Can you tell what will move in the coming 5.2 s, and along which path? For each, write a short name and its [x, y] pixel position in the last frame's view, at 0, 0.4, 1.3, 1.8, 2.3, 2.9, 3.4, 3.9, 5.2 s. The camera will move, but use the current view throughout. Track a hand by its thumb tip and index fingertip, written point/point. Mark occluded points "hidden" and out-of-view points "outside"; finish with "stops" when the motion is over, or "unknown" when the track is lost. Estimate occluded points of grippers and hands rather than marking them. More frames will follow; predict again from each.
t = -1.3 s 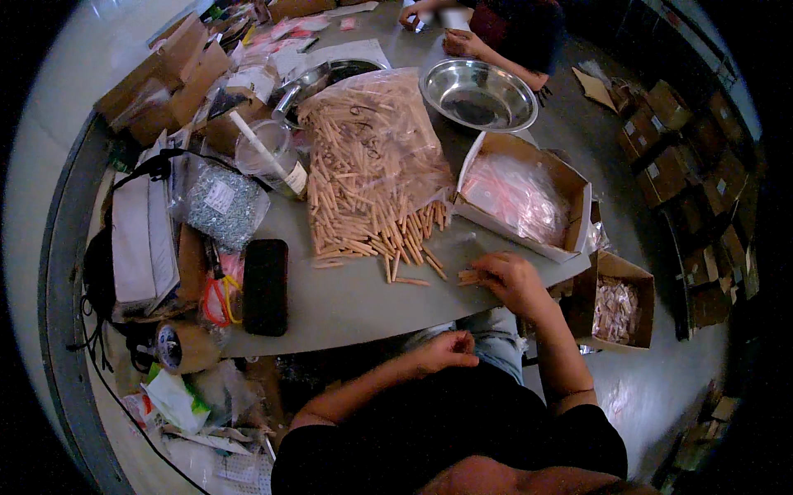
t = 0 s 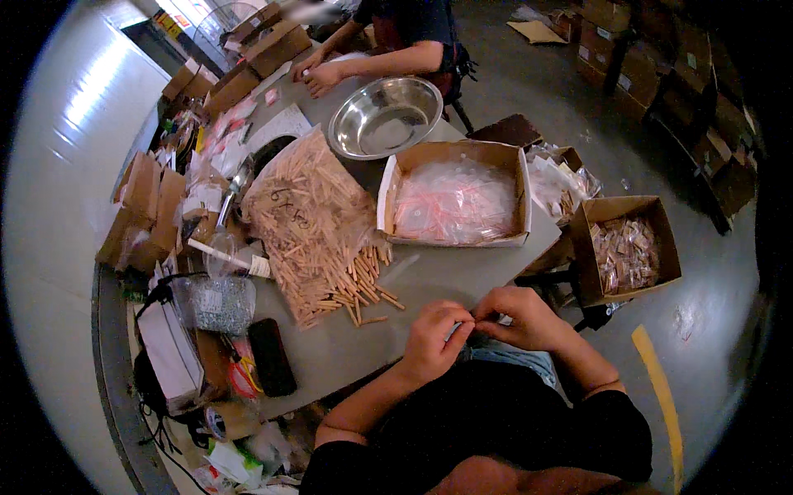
small clear zip bag: [473, 325] [533, 283] hidden hidden hidden hidden hidden hidden hidden
small clear zip bag: hidden hidden [409, 214] [364, 366] [374, 361] hidden hidden hidden [470, 323]
bunch of wooden dowels: hidden hidden hidden hidden [386, 316] [386, 324] [386, 331] [386, 347] hidden
left hand: [470, 325]/[465, 320] [493, 264]/[491, 257] [401, 217]/[403, 216] [358, 359]/[360, 358] [388, 358]/[381, 354] [375, 327]/[370, 322] [382, 352]/[376, 348] [430, 388]/[428, 384] [460, 327]/[458, 323]
right hand: [481, 332]/[481, 321] [548, 288]/[557, 287] [481, 312]/[482, 302] [406, 297]/[401, 286] [400, 312]/[402, 305] [381, 318]/[367, 304] [389, 327]/[381, 318] [393, 344]/[381, 338] [476, 334]/[475, 322]

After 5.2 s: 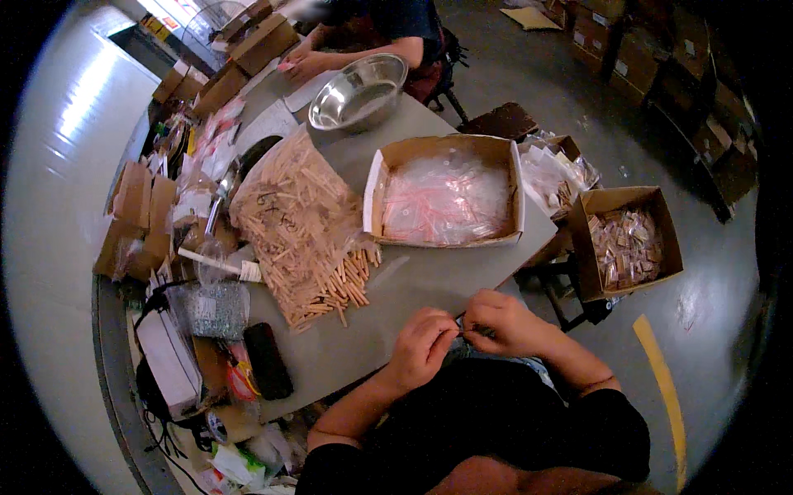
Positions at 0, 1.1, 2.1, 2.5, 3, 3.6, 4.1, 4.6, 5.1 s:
small clear zip bag: hidden [411, 198] [374, 348] [404, 374] [438, 364] [432, 362] [429, 369] [409, 358] [432, 349]
bunch of wooden dowels: hidden hidden hidden [417, 300] [417, 300] [401, 304] [419, 358] hidden hidden
left hand: [453, 330]/[450, 326] [403, 194]/[405, 198] [385, 348]/[381, 340] [425, 386]/[420, 373] [455, 376]/[453, 368] [450, 372]/[448, 367] [442, 364]/[446, 356] [432, 362]/[422, 342] [425, 348]/[422, 347]
right hand: [469, 337]/[467, 325] [519, 283]/[522, 273] [398, 299]/[391, 292] [438, 305]/[425, 280] [466, 289]/[462, 285] [408, 309]/[393, 294] [431, 353]/[409, 354] [431, 364]/[422, 357] [445, 354]/[445, 346]

